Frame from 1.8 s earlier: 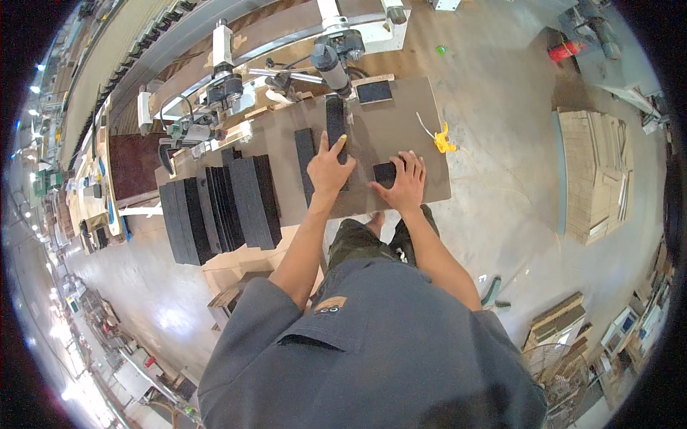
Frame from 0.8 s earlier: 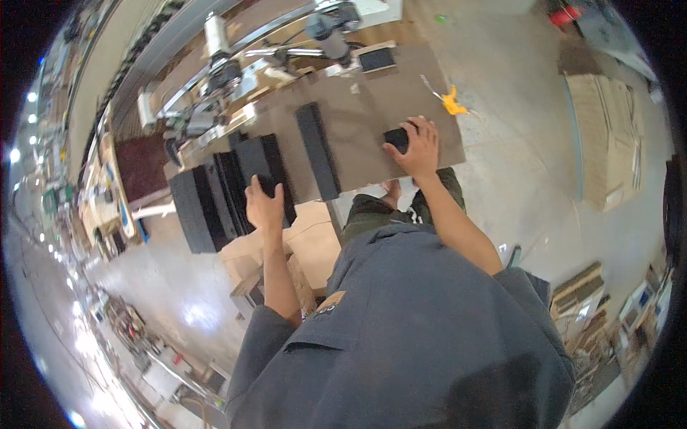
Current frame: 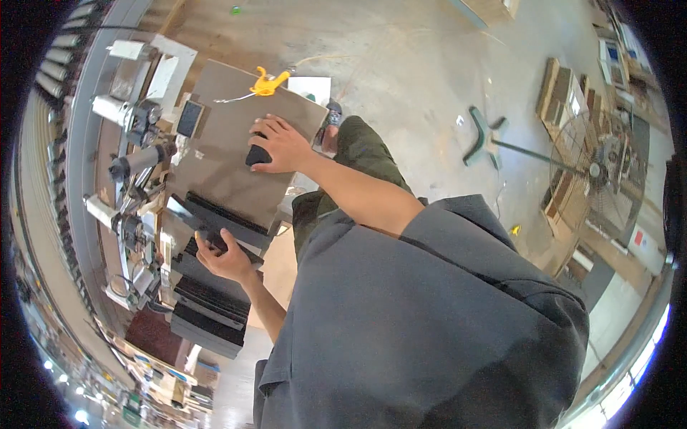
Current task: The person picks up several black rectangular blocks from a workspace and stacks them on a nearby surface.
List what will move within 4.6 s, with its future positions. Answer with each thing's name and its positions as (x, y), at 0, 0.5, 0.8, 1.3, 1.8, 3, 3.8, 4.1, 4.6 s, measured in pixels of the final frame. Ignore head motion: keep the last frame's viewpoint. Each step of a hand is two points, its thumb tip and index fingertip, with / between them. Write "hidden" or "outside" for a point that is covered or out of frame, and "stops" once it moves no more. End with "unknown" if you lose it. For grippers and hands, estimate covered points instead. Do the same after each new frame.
long black strip: (213, 234) (213, 229) (220, 233) (214, 239) (229, 200) (218, 160) stops
left hand: (221, 231)/(197, 232) (225, 227)/(200, 228) (229, 229)/(204, 231) (225, 235)/(200, 239) (236, 198)/(213, 195) (254, 166)/(220, 161) (254, 164)/(221, 157) stops
right hand: (252, 170)/(252, 141) (251, 171)/(252, 142) (252, 171)/(252, 141) (252, 171)/(250, 141) (254, 169)/(253, 143) (266, 178)/(259, 143) stops

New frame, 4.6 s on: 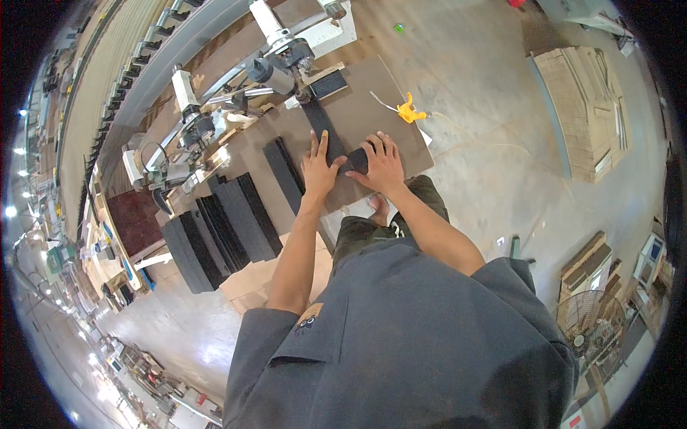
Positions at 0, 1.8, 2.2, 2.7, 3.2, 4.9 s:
long black strip: (325, 135) (319, 147) (330, 144) (324, 150) (320, 133) (335, 130)
left hand: (346, 158)/(325, 131) (322, 142)/(301, 138) (343, 151)/(312, 140) (334, 146)/(306, 132) (330, 134)/(303, 121) (343, 137)/(320, 116)
right hand: (348, 173)/(364, 144) outside/(200, 365) (193, 304)/(189, 297) (188, 348)/(186, 312) (269, 238)/(278, 200) (352, 170)/(363, 146)

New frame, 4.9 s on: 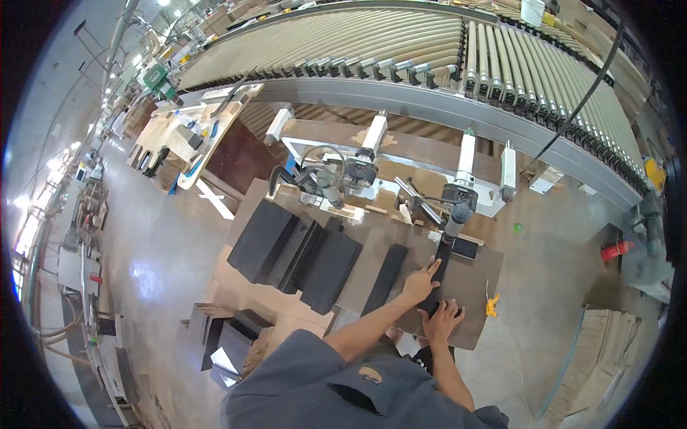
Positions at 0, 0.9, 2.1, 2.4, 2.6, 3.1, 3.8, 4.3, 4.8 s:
long black strip: (437, 276) (435, 274) (436, 271) (438, 273) (437, 255) (436, 270) (385, 281) stops
left hand: (436, 284)/(438, 258) (435, 284)/(436, 259) (440, 282)/(438, 253) (438, 282)/(441, 255) (433, 282)/(436, 258) (435, 282)/(440, 257) (375, 288)/(370, 269) (337, 285)/(333, 265) (311, 298)/(319, 305)
right hand: (421, 309)/(443, 301) (417, 310)/(439, 302) (415, 305)/(437, 296) (427, 309)/(443, 296) (441, 301)/(447, 286) (445, 397)/(452, 398) (424, 328)/(446, 299) stops

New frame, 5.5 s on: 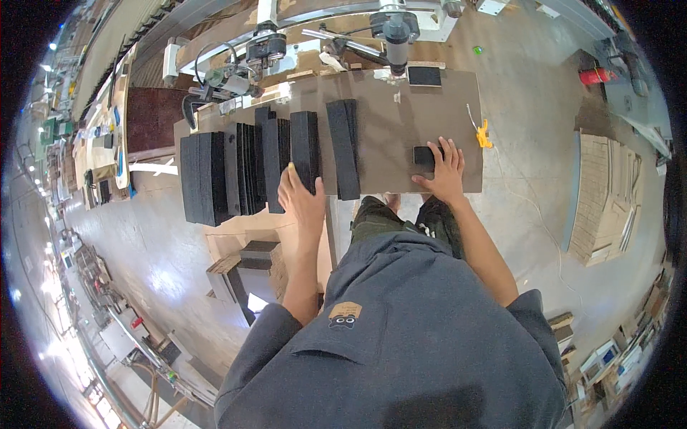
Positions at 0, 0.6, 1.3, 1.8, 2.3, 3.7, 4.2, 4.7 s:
long black strip: (303, 153) (386, 116) (390, 118) (392, 117) (392, 113) (395, 118) (400, 153) (379, 151)
left hand: (318, 179)/(290, 164) (397, 135)/(381, 115) (406, 126)/(397, 107) (406, 124)/(397, 106) (406, 123)/(398, 104) (407, 133)/(395, 108) (388, 159)/(405, 134) (390, 154)/(367, 130)
right hand: (412, 180)/(430, 143) (401, 180)/(425, 141) (403, 169)/(422, 145) (406, 167)/(422, 144) (404, 164)/(424, 141) (417, 164)/(425, 141) (436, 159)/(436, 149) (402, 167)/(409, 145)

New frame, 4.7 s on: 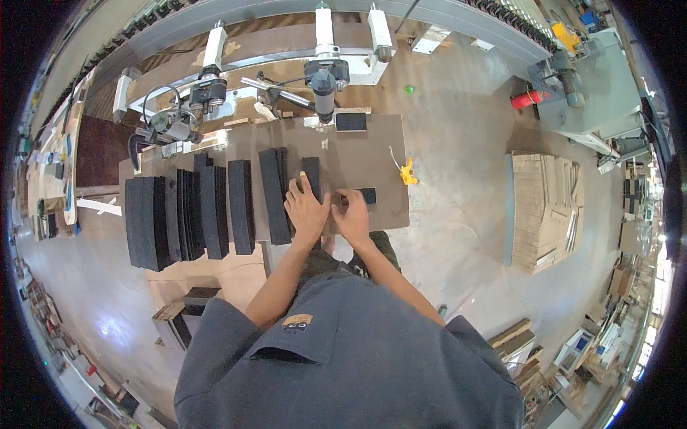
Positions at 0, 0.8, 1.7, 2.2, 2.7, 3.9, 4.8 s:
long black strip: (312, 194) (332, 165) (329, 162) (331, 161) (335, 165) (274, 194) (274, 194)
long black strip: (239, 207) (239, 207) (239, 207) (239, 207) (239, 207) (239, 207) (328, 158)
left hand: (323, 196)/(301, 173) (340, 150)/(326, 130) (328, 201)/(317, 178) (330, 195)/(321, 174) (345, 178)/(319, 153) (271, 208)/(245, 191) (334, 168)/(320, 152)

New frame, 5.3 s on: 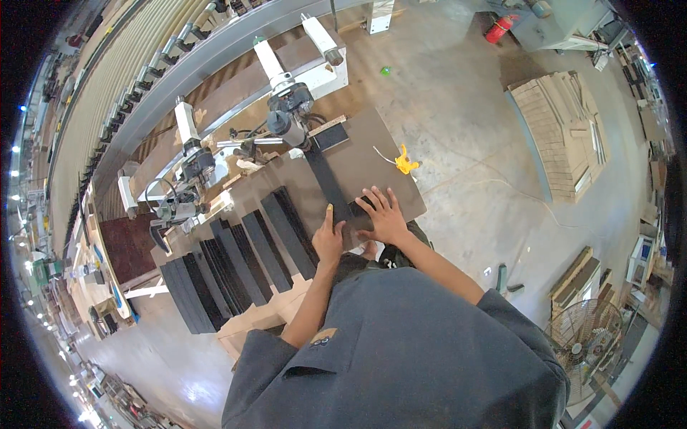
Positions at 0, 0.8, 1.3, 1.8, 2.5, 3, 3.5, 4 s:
left hand: (343, 222)/(329, 204) (348, 217)/(329, 202) (343, 217)/(322, 201) (349, 216)/(328, 198) (320, 221)/(300, 206) (315, 206)/(304, 192) (343, 210)/(327, 191) (345, 192)/(320, 179)
right hand: (358, 234)/(357, 199) outside/(332, 413) outside (307, 324)/(308, 306) (328, 200)/(342, 183) (319, 199)/(334, 176) (338, 179)/(323, 173) (364, 216)/(364, 186)

